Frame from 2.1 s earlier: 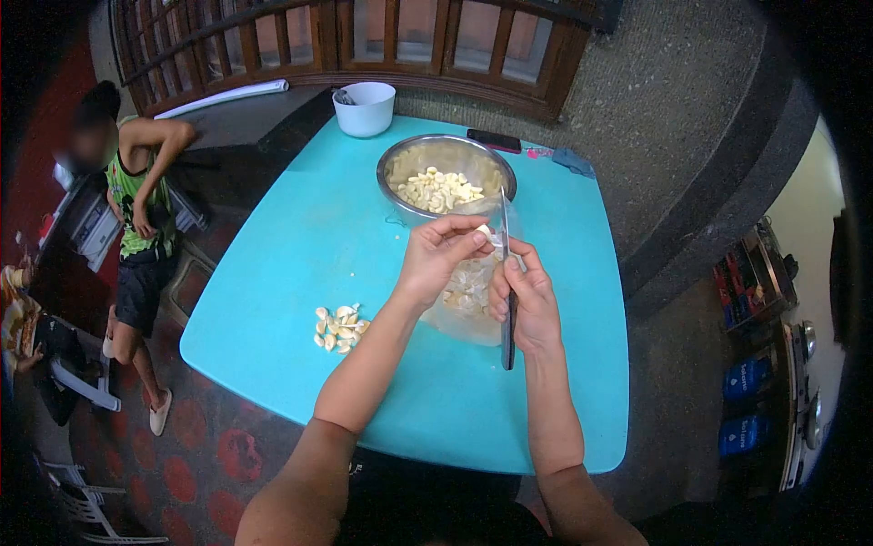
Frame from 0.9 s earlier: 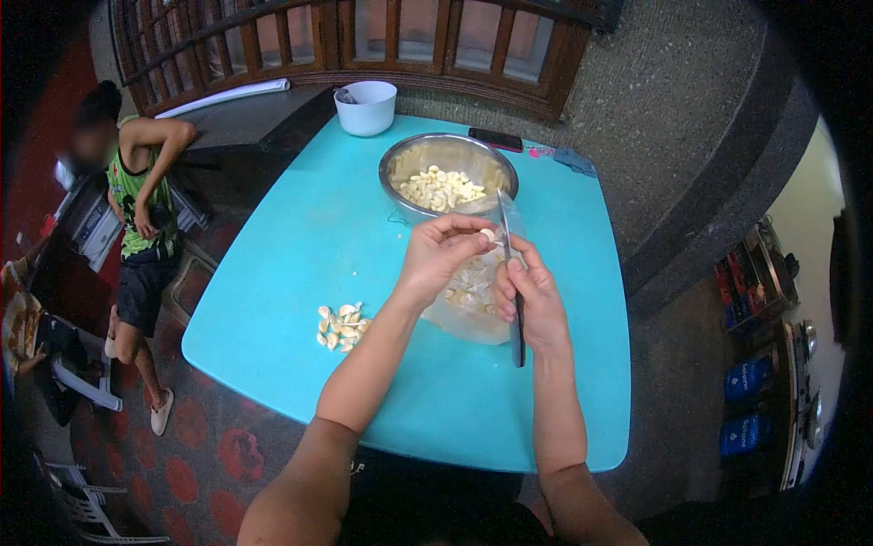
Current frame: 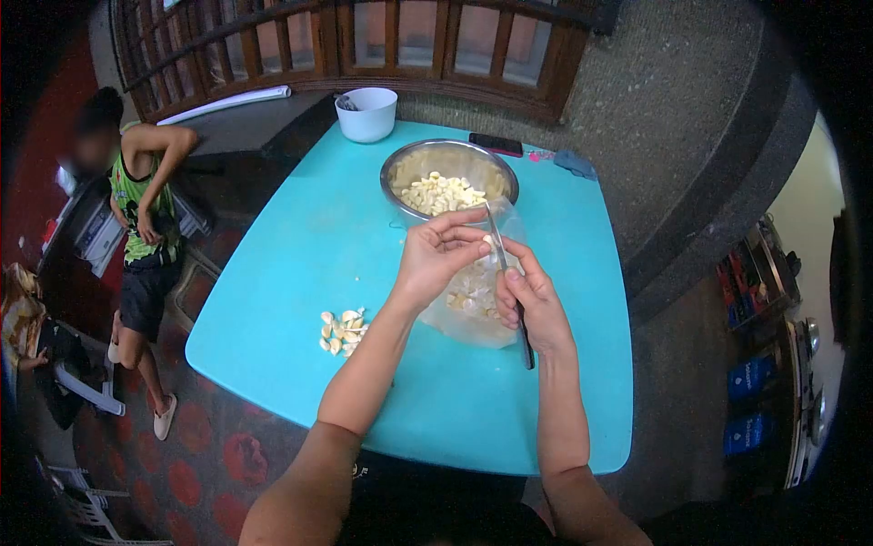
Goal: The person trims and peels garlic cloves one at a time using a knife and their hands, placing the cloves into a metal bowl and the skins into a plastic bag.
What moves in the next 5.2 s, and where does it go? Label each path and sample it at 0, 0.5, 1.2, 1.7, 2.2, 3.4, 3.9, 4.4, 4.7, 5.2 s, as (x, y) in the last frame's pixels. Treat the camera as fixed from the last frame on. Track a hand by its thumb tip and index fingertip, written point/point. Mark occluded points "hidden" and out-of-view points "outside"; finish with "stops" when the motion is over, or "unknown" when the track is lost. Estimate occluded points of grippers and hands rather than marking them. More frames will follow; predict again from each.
black-handled knife: (509, 278) (506, 282) (509, 280) (515, 277) (513, 281) (507, 298) (508, 300) (523, 293) (521, 287) (512, 281)
garlic clove: hidden hidden hidden hidden hidden hidden hidden (458, 245) (492, 243) (494, 242)
left hand: (489, 248)/(485, 217) (482, 246)/(478, 213) (483, 245)/(446, 176) (483, 245)/(483, 219) (489, 246)/(486, 234) (335, 294)/(337, 292) (325, 325)/(329, 315) (462, 252)/(463, 243) (495, 251)/(491, 238) (489, 249)/(489, 245)
right hand: (508, 270)/(497, 243) (502, 273)/(497, 239) (504, 271)/(498, 241) (513, 265)/(504, 237) (513, 270)/(501, 243) (501, 299)/(493, 279) (498, 298)/(489, 273) (511, 282)/(500, 255) (515, 276)/(507, 241) (510, 274)/(502, 242)

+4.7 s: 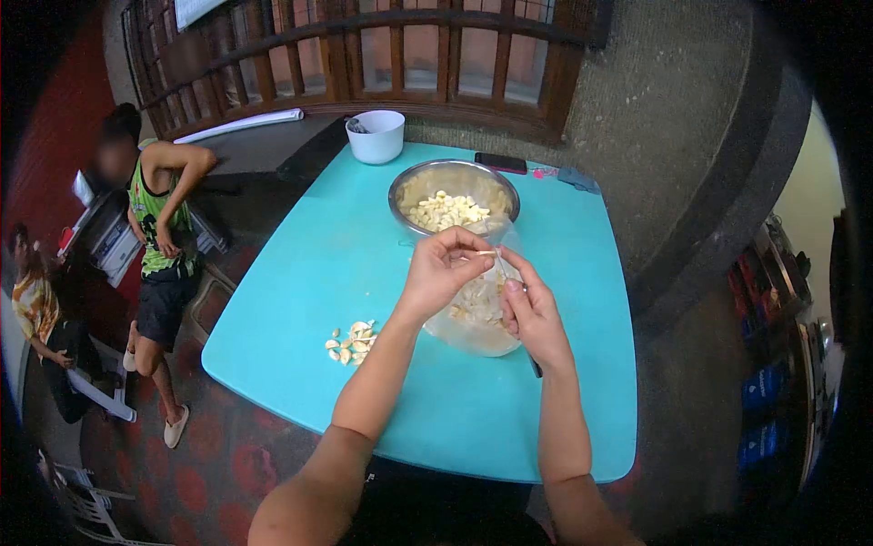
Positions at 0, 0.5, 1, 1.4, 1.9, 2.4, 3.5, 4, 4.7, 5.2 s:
left hand: (489, 261)/(486, 250) (484, 260)/(483, 256) (491, 268)/(489, 266) (483, 259)/(482, 255) (484, 262)/(484, 259) (486, 263)/(484, 256) (483, 266)/(484, 246) (487, 267)/(487, 250) (485, 263)/(488, 245) (475, 248)/(486, 239)

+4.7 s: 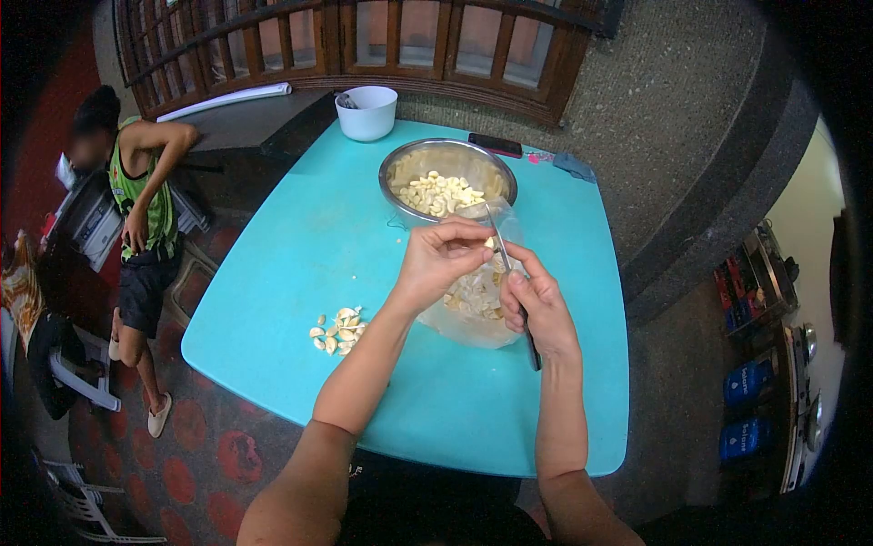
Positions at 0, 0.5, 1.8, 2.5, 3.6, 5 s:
black-handled knife: (511, 280) (510, 279) (514, 287) (514, 296) (540, 288) (523, 270)
left hand: (489, 252)/(492, 233) (477, 236)/(489, 225) (432, 204)/(428, 196) (332, 288)/(335, 283) (507, 252)/(508, 233) (504, 245)/(505, 227)
right hand: (512, 272)/(498, 246) (510, 274)/(505, 240) (504, 285)/(501, 265) (505, 291)/(497, 267) (535, 273)/(520, 246) (531, 258)/(519, 245)

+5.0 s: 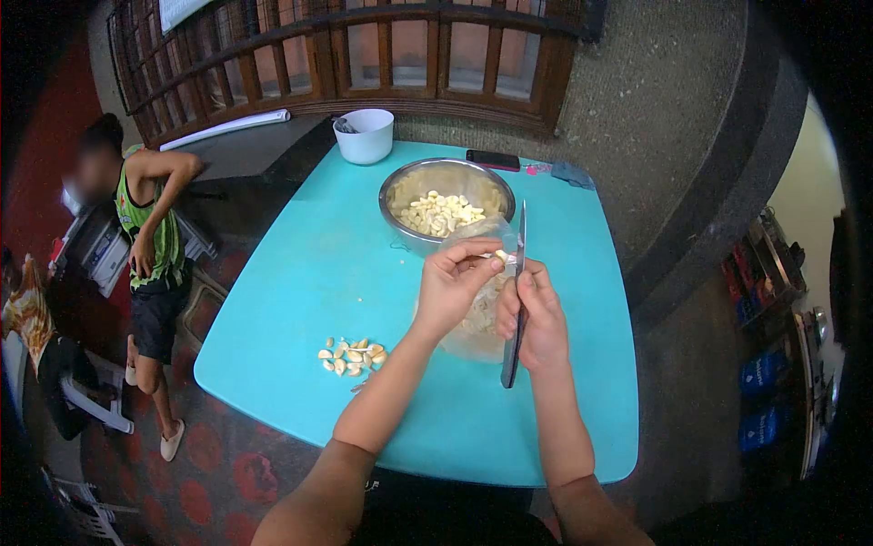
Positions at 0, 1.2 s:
right hand: (525, 275)/(514, 263) (506, 286)/(494, 260)

